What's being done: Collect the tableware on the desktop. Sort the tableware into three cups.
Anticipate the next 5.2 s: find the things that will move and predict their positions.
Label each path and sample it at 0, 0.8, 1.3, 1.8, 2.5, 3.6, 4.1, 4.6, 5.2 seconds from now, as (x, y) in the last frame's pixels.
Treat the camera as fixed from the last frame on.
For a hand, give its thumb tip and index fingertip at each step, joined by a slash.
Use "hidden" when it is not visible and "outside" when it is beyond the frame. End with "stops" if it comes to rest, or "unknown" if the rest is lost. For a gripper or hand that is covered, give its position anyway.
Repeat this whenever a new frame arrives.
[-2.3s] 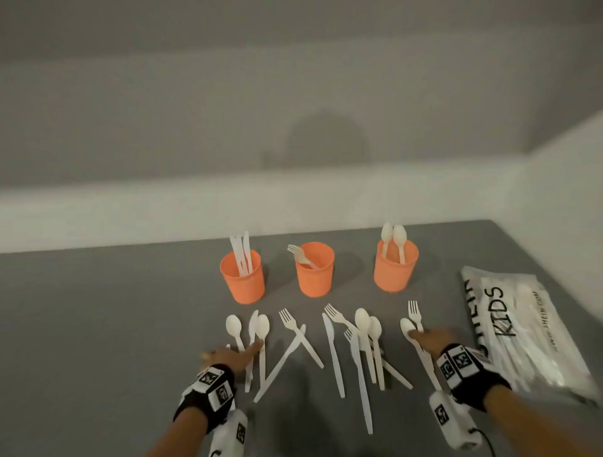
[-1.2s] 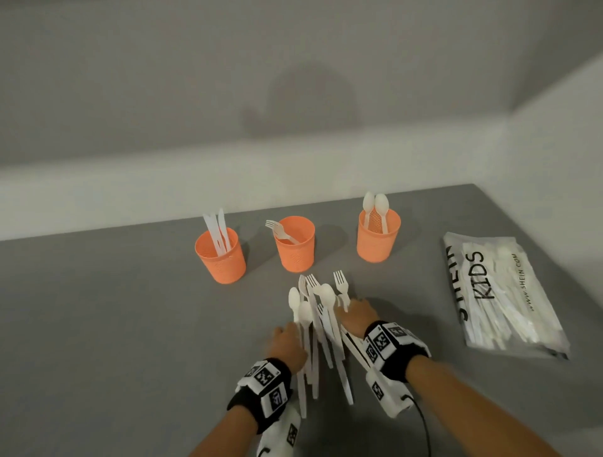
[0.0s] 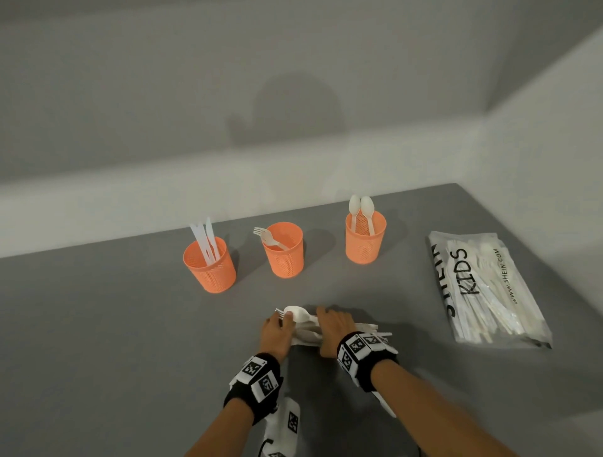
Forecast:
bunch of white plastic cutlery: (311, 328) (329, 292) (323, 288) (324, 266) (299, 270) (281, 287) (290, 287) (296, 288) (308, 285)
bunch of white plastic knives: hidden hidden hidden hidden hidden hidden hidden (250, 255) (266, 265)
left hand: (288, 314)/(291, 321) (289, 330)/(296, 332) (317, 316)/(322, 323) (283, 296)/(312, 311) (288, 284)/(308, 282) (301, 307)/(300, 308) (249, 274)/(254, 282) (238, 240)/(245, 251) (286, 265)/(286, 269)
right hand: (326, 345)/(323, 317) (318, 308)/(318, 279) (304, 291)/(306, 282) (303, 263)/(313, 247) (273, 278)/(287, 257) (259, 293)/(253, 289) (270, 292)/(269, 295) (273, 298)/(274, 304) (284, 290)/(279, 295)

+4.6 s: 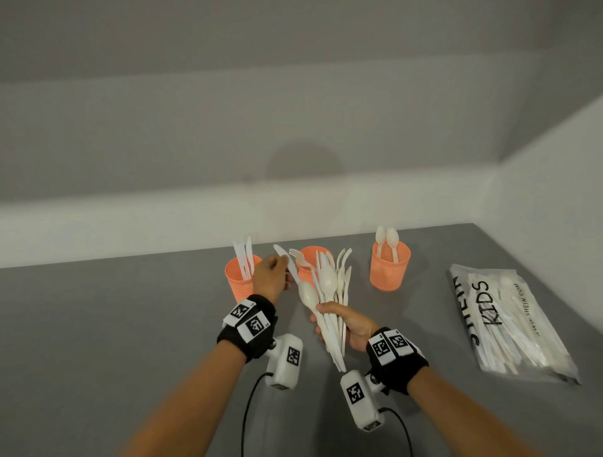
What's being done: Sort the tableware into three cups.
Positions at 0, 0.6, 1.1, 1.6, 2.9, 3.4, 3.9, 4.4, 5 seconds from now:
bunch of white plastic cutlery: (330, 303) (341, 301) (341, 306) (336, 308) (334, 317) (332, 317) (330, 307) (329, 286) (340, 281)
bunch of white plastic knives: (292, 269) (307, 279) (286, 270) (266, 259) (264, 265) (297, 271) (293, 265) (241, 231) (233, 239)
left hand: (283, 256)/(289, 264) (325, 280)/(323, 285) (292, 252)/(296, 258) (257, 237)/(269, 242) (263, 230)/(271, 241) (321, 269)/(310, 278) (311, 258)/(310, 268) (238, 206)/(242, 214) (246, 226)/(244, 241)
right hand: (311, 309)/(311, 315) (321, 302)/(316, 307) (320, 312)/(321, 314) (317, 317)/(314, 311) (315, 329)/(306, 324) (311, 324)/(303, 319) (311, 315)/(311, 319) (312, 291)/(308, 291) (325, 289)/(323, 285)

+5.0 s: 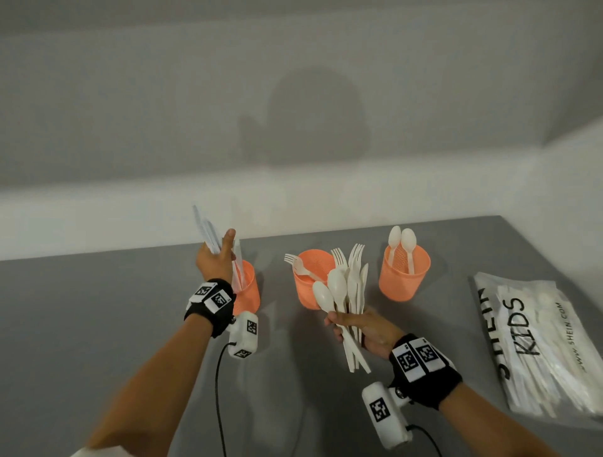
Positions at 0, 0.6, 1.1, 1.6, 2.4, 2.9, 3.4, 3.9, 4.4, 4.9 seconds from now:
bunch of white plastic cutlery: (347, 306) (350, 308) (353, 318) (341, 304) (366, 308) (360, 307) (371, 304) (364, 302) (365, 298) (358, 296)
bunch of white plastic knives: (216, 247) (230, 267) stops
bunch of white plastic forks: hidden hidden hidden (315, 279) (295, 269) (318, 262) (284, 249) (319, 272) (310, 284) (343, 259)
left hand: (232, 230)/(231, 247) (302, 274)/(304, 276) (357, 293)/(318, 262) (357, 296)/(341, 280) (280, 239)/(291, 239) (333, 257)/(336, 272) (300, 226)/(301, 236) (329, 274)/(333, 280) (316, 263)/(326, 279) (369, 263)/(348, 254)
right hand: (327, 315)/(325, 311) (327, 312)/(329, 313) (329, 327)/(343, 335) (326, 333)/(321, 325) (338, 314)/(342, 318) (335, 317)/(336, 315) (345, 303)/(349, 308) (338, 295)/(345, 307) (342, 289)/(342, 304) (341, 293)/(344, 276)

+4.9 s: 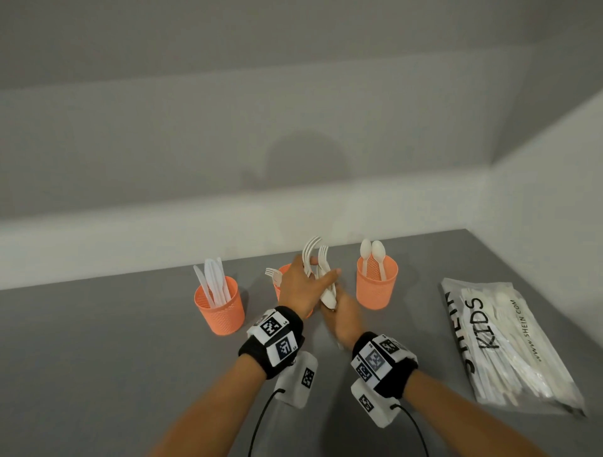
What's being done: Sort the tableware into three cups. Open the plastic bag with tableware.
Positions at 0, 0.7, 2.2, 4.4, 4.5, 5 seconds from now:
bunch of white plastic cutlery: (330, 300) (352, 286) (364, 250) (379, 265) stops
bunch of white plastic forks: (313, 265) (266, 257) hidden (306, 273) stops
left hand: (335, 267)/(318, 260) (271, 236)/(273, 246) (302, 256)/(300, 259) unknown
right hand: (313, 297)/(317, 282) (331, 288)/(338, 295) (368, 242)/(364, 237) unknown

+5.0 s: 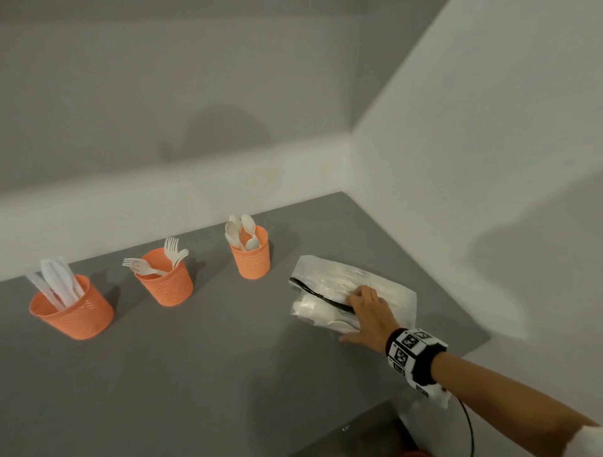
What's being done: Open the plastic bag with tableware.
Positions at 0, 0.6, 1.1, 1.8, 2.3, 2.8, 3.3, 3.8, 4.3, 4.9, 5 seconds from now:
clear plastic zip bag of cutlery: hidden hidden hidden hidden (205, 323) (202, 320) (212, 317) (221, 314) (226, 317) (227, 331) (227, 330)

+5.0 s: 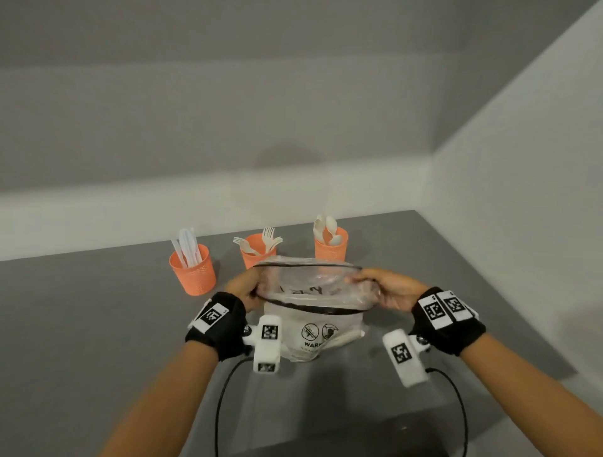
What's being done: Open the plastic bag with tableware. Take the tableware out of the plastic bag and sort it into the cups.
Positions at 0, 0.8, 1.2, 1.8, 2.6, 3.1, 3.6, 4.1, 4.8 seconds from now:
clear plastic zip bag of cutlery: (312, 307) (314, 323) (319, 323) (313, 328) (313, 341) (312, 318) (310, 325) (309, 316) (306, 322)
left hand: (277, 267)/(275, 268) (279, 295)/(288, 297) (303, 329)/(291, 334) (269, 296)/(285, 306) (288, 323)/(274, 308) (273, 286)/(268, 305) (269, 300)/(267, 293) (265, 358)/(275, 334) (269, 330)/(274, 323)
right hand: (349, 276)/(343, 282) (333, 339)/(326, 332) (363, 271)/(354, 278) (336, 317)/(341, 332) (330, 321)/(344, 308) (354, 283)/(354, 299) (335, 336)/(317, 330) (348, 312)/(339, 310) (327, 317)/(319, 304)

